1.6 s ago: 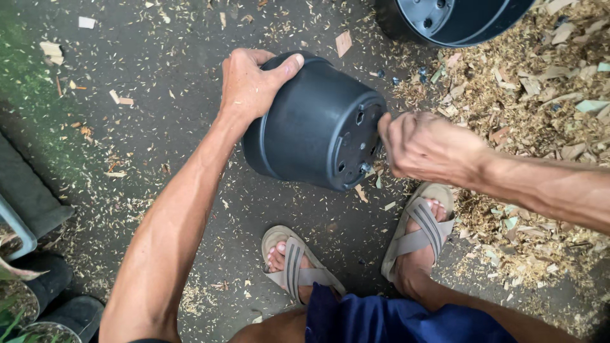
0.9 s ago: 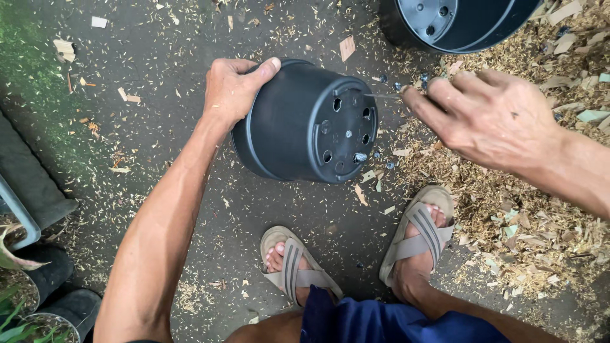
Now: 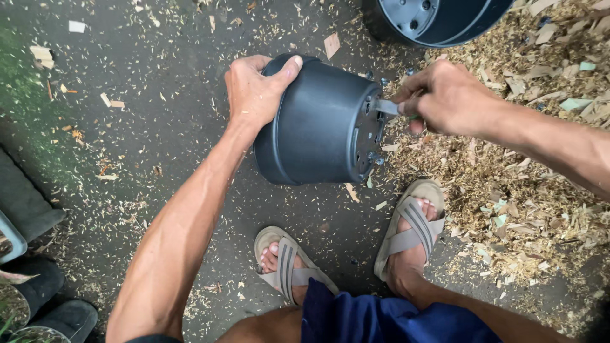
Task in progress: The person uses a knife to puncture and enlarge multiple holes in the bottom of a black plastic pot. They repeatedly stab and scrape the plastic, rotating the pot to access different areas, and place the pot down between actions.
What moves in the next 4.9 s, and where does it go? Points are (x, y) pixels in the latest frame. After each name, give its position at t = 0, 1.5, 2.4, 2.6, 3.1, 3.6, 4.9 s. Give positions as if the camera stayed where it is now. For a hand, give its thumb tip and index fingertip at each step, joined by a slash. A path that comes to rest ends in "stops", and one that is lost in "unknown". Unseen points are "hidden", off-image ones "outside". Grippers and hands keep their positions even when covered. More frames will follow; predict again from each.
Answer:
black plastic pot: (318, 121) (289, 126) (293, 124) (293, 125) (291, 124) (295, 123) (297, 124)
knife with green handle: (400, 110) (402, 104) (395, 107) (394, 105) (377, 107) (379, 175) hidden
left hand: (296, 62)/(279, 72) (250, 76)/(245, 87) (252, 72)/(248, 90) (254, 73)/(247, 89) (252, 72)/(247, 91) (254, 71)/(249, 90) (260, 70)/(250, 92)
right hand: (408, 104)/(401, 102) (416, 113)/(403, 127) (414, 112)/(423, 106) (377, 114)/(374, 99) (361, 119)/(358, 117) (373, 164)/(360, 146) (415, 126)/(374, 113)

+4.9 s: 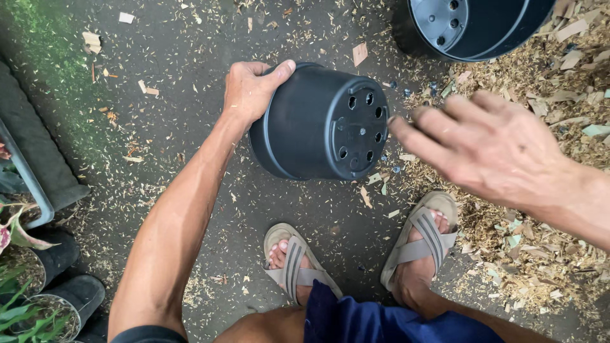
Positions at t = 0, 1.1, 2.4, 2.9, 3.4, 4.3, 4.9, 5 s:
black plastic pot: (319, 122) (334, 122) (320, 118) (325, 118) (323, 121) (323, 117) (332, 118) (333, 115)
knife with green handle: hidden (385, 131) (365, 129) (400, 77) (373, 87) (395, 134) (407, 148) (388, 131)
left hand: (290, 66)/(278, 87) (315, 61)/(296, 73) (294, 60)/(279, 84) (295, 60)/(283, 81) (297, 65)/(283, 87) (290, 59)/(276, 84) (304, 55)/(287, 78) (302, 52)/(285, 76)
right hand: (439, 132)/(400, 115) (411, 150)/(400, 132) (368, 133)/(364, 112) (380, 110)/(383, 105) (371, 112)/(374, 118) (430, 149)/(395, 135) (411, 171)/(395, 153) (428, 132)/(419, 122)

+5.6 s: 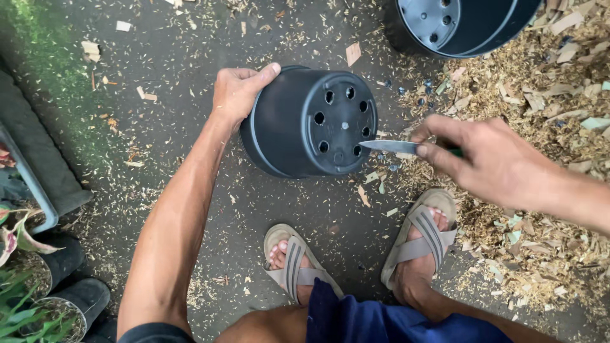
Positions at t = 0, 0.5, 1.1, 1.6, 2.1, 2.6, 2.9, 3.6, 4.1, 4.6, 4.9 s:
black plastic pot: (309, 122) (295, 101) (307, 99) (315, 117) (317, 123) (313, 114) (310, 117) (313, 115) (335, 12) outside (448, 34)
knife with green handle: (414, 148) (393, 162) (375, 121) (374, 153) (363, 152) (450, 109) (355, 159) (409, 99) (479, 145) (509, 147) (515, 144)
left hand: (276, 67)/(269, 88) (236, 104)/(243, 85) (256, 74)/(250, 59) (275, 80)/(264, 67) (273, 78)/(256, 75) (261, 75)/(257, 72) (269, 74)/(263, 70) (272, 75)/(266, 69) (285, 22)/outside (492, 42)/(520, 21) outside
right hand: (430, 158)/(428, 161) (408, 166)/(388, 147) (400, 138)/(381, 120) (372, 162)/(369, 149) (387, 160)/(391, 163) (421, 141)/(416, 129) (367, 150)/(342, 133) (375, 104)/(381, 111) (458, 141)/(462, 139) (495, 146)/(495, 143) (500, 143)/(501, 136)

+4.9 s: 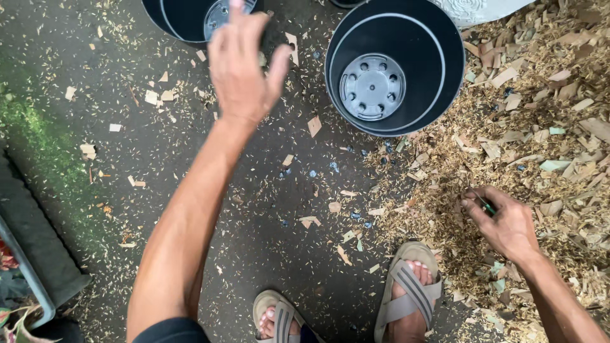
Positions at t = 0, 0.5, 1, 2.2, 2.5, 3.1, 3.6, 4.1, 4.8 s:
knife with green handle: (483, 203) (475, 198) (366, 213) (358, 242) (351, 236) (359, 230) (338, 236) (348, 241) (351, 247)
scuffed black plastic pot: (197, 13) (228, 65) (269, 203) (273, 221) (275, 221) (267, 210) (270, 214) (271, 214) (276, 217)
left hand: (286, 50)/(261, 16) (219, 82)/(201, 74) (223, 177)/(236, 179) (249, 178)/(253, 179) (252, 178)/(255, 180) (228, 174)/(234, 178) (243, 171)/(249, 174) (244, 172)/(250, 176) (254, 173)/(256, 177)
right hand: (468, 203)/(469, 194) (461, 212)/(469, 189) (398, 233)/(365, 213) (360, 254)/(360, 248) (370, 246)/(372, 240) (375, 241)/(362, 218) (363, 252)/(348, 227) (372, 243)/(366, 234) (368, 254)/(366, 243)

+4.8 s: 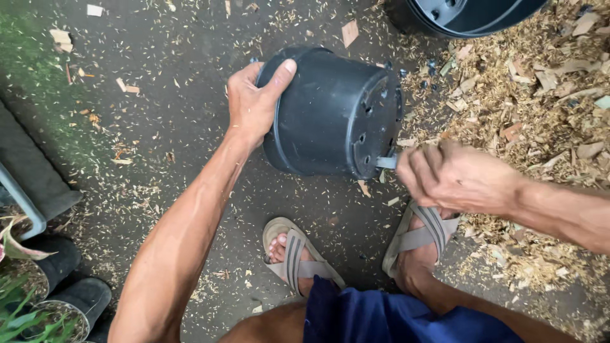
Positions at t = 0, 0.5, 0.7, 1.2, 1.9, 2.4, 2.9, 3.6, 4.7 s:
knife with green handle: (393, 163) (427, 161) (409, 149) (402, 152) (408, 148) (417, 136) (396, 134) (417, 129) (409, 102)
scuffed black plastic pot: (330, 114) (318, 110) (317, 110) (334, 108) (343, 113) (331, 110) (339, 112) (346, 113) (338, 115)
left hand: (289, 65)/(285, 75) (264, 62)/(269, 75) (266, 64)/(270, 76) (296, 59)/(293, 69) (307, 65)/(294, 73) (285, 62)/(286, 72) (301, 62)/(296, 76) (310, 64)/(297, 74) (299, 67)/(291, 82)
right hand: (414, 170)/(409, 159) (443, 166)/(433, 149) (461, 148)/(424, 129) (412, 160)/(393, 139) (418, 170)/(404, 156) (454, 149)/(429, 112) (429, 159)/(428, 130) (455, 137)/(436, 122) (464, 133)/(434, 106)

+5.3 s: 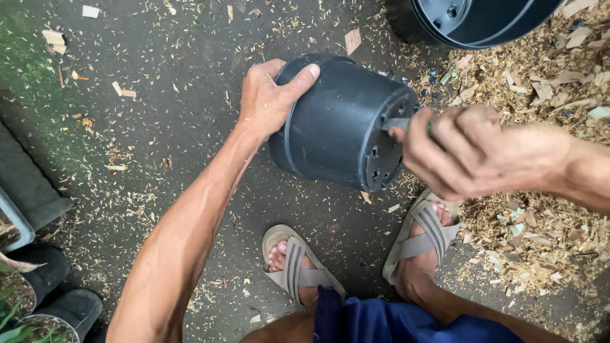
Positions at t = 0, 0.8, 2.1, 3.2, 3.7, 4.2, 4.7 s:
knife with green handle: (405, 124) (433, 149) (416, 101) (424, 128) (430, 118) (410, 117) (421, 123)
scuffed black plastic pot: (341, 124) (350, 127) (333, 118) (340, 130) (324, 129) (336, 126) (343, 131)
left hand: (313, 70)/(299, 83) (333, 77)/(314, 83) (301, 65)/(291, 78) (312, 78)/(301, 86) (282, 77)/(281, 92) (301, 74)/(296, 85) (307, 81)/(296, 94)
right hand: (429, 142)/(415, 114) (437, 152)/(422, 147) (446, 116)/(433, 99) (423, 142)/(422, 141) (473, 136)/(448, 110) (446, 134)/(429, 107) (463, 137)/(444, 127)

